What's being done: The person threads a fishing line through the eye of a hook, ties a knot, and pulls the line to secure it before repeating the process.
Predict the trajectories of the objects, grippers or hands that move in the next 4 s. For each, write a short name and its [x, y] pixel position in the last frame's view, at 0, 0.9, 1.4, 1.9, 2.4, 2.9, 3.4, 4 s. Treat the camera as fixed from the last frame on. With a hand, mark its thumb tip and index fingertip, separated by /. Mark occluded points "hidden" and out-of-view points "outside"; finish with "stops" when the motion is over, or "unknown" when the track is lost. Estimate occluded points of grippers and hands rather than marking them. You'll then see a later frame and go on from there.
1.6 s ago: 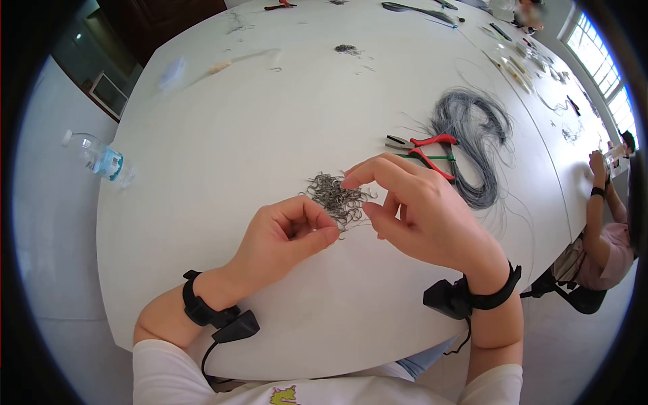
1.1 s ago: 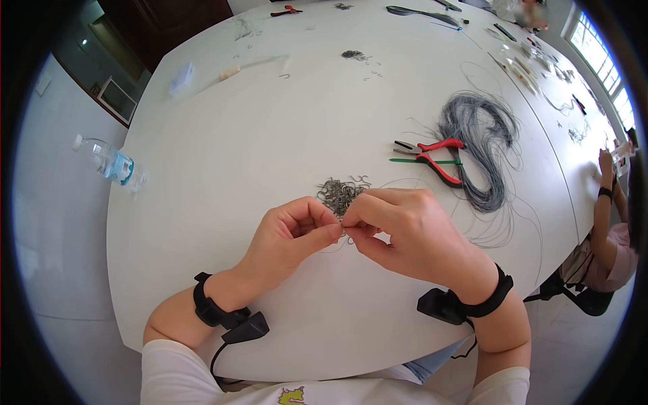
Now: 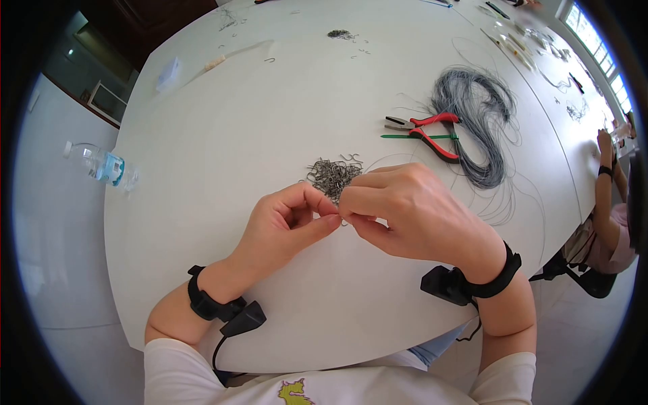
small metal fishing hook: [340, 216] [337, 216] [328, 206] [309, 189] [307, 184] [327, 213] [308, 191] [307, 190]
thin gray fishing line strand: [343, 217] [340, 217] [349, 206] [321, 189] [320, 208] [333, 185] [315, 190] [309, 213]
left hand: [336, 217]/[330, 217] [330, 218]/[325, 217] [323, 209]/[320, 207] [299, 190]/[297, 193] [297, 189]/[291, 191] [316, 219]/[311, 216] [300, 197]/[293, 200] [298, 194]/[291, 196]
right hand: [361, 215]/[363, 213] [359, 216]/[357, 212] [373, 205]/[374, 203] [333, 194]/[338, 194] [338, 213]/[343, 215] [344, 189]/[348, 181] [324, 196]/[329, 193] [326, 218]/[332, 218]

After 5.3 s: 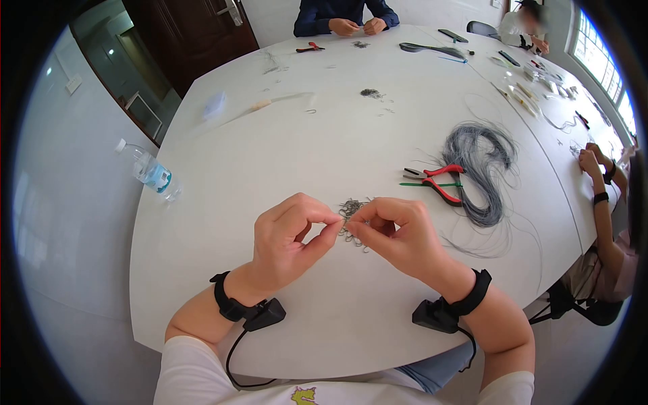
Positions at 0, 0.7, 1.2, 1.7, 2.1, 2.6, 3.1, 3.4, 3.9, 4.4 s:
small metal fishing hook: [343, 220] [356, 234] [359, 237] [343, 218] [352, 227] [350, 224] [350, 224] [356, 237] [357, 232] [349, 219]
thin gray fishing line strand: [346, 223] [358, 224] [358, 220] [340, 234] [356, 225] [352, 221] [349, 236] [358, 218] [351, 236] [349, 228]
left hand: [333, 221]/[333, 222] [343, 234]/[347, 234] [346, 237]/[348, 239] [334, 221]/[333, 224] [338, 229]/[342, 230] [339, 229]/[338, 230] [338, 229]/[340, 227] [346, 235]/[347, 238] [344, 233]/[345, 233] [336, 223]/[333, 225]
right hand: [354, 228]/[357, 227] [372, 226]/[378, 224] [365, 220]/[370, 218] [352, 239]/[355, 237] [370, 230]/[372, 229] [359, 224]/[363, 222] [364, 239]/[364, 242] [369, 218]/[372, 218] [351, 236]/[356, 235] [351, 238]/[353, 211]

